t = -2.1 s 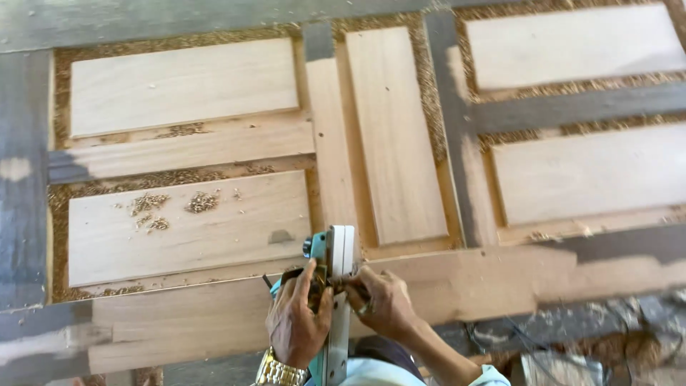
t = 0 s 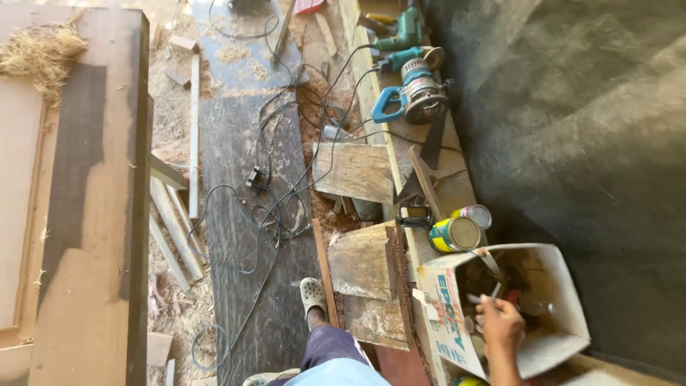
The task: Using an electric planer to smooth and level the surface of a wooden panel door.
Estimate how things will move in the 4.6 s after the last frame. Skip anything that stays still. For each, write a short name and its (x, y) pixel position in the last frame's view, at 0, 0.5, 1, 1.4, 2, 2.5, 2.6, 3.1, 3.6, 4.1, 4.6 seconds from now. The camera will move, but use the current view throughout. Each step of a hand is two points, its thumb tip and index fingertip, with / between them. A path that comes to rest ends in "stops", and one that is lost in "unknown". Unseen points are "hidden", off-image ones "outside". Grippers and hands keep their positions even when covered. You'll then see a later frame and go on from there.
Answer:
green electric planer: hidden hidden outside (150, 370) outside outside outside outside outside outside outside

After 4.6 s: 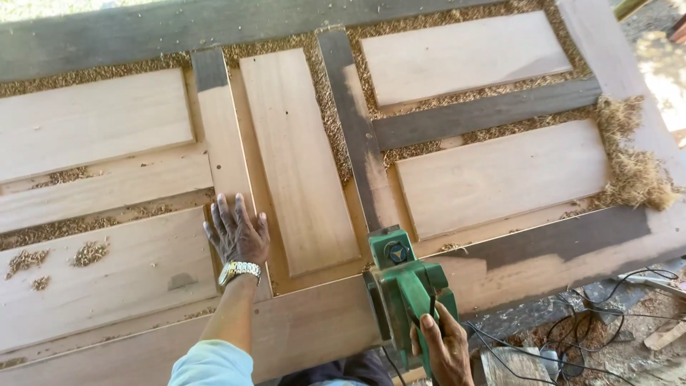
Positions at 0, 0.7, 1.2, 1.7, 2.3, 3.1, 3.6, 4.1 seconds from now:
green electric planer: (411, 292) (410, 273) (395, 243) (382, 208) (365, 158) (340, 90) (332, 62) (365, 124)
left hand: (263, 215)/(237, 193) (263, 215)/(239, 192) (261, 214)/(236, 191) (260, 212)/(237, 191) (259, 209)/(237, 188) (260, 212)/(238, 192) (268, 210)/(239, 189) (361, 326)/(368, 327)
right hand: (425, 312)/(414, 309) (421, 289)/(414, 288) (404, 255)/(401, 267) (383, 215)/(384, 224) (366, 158)/(367, 169) (341, 72)/(344, 90) (347, 46)/(341, 63) (382, 110)/(371, 124)

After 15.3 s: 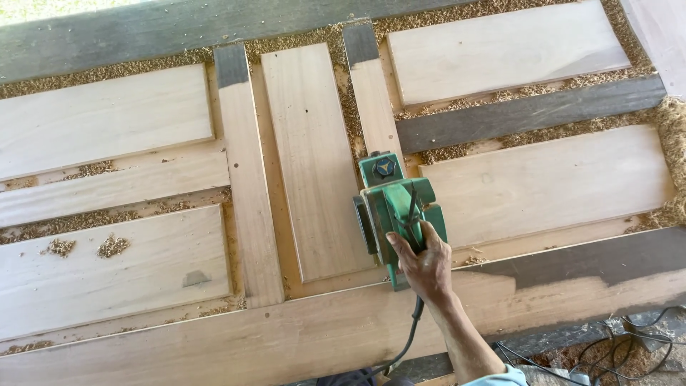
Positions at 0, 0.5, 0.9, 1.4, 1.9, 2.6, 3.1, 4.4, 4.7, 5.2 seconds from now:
green electric planer: (399, 217) (386, 164) (385, 139) (420, 319) (435, 363) (436, 345) (432, 321) (412, 268) (408, 259) (408, 239)
right hand: (390, 234)/(403, 236) (380, 175)/(391, 174) (377, 148)/(386, 148) (417, 361)/(430, 331) outside/(445, 381) (428, 383)/(438, 367) (423, 357)/(433, 344) (405, 300)/(415, 300) (401, 289)/(411, 290) (399, 264)/(410, 270)

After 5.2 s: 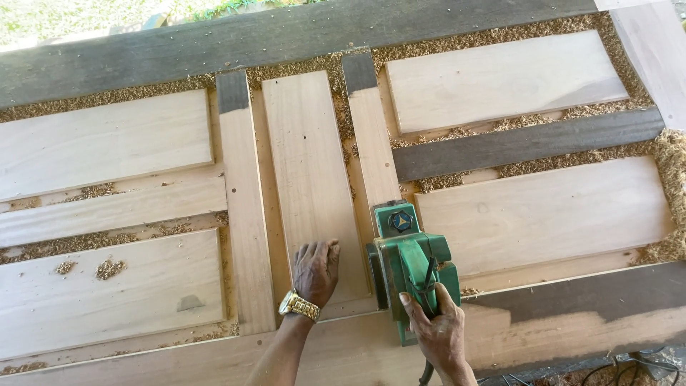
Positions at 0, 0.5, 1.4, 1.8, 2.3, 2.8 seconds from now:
green electric planer: (413, 268) (407, 243) (390, 185) (381, 158) (368, 119) (355, 74)
left hand: (336, 246)/(334, 242) (329, 212)/(328, 207) stops
right hand: (404, 294)/(415, 301) (398, 265)/(409, 270) (383, 200)/(392, 203) (375, 169)/(384, 176) (364, 124)/(373, 128) (356, 74)/(362, 80)

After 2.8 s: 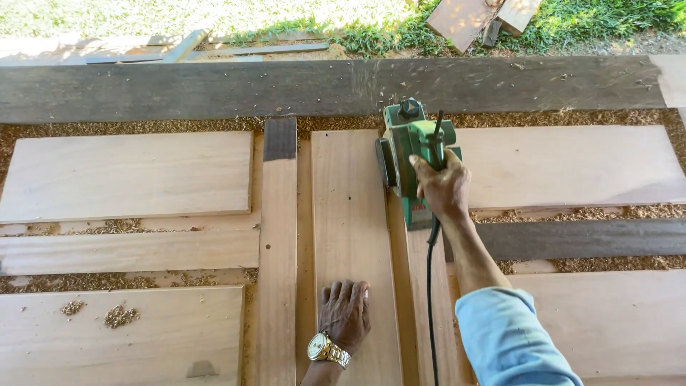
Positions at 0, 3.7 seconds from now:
left hand: (364, 296)/(366, 285) outside

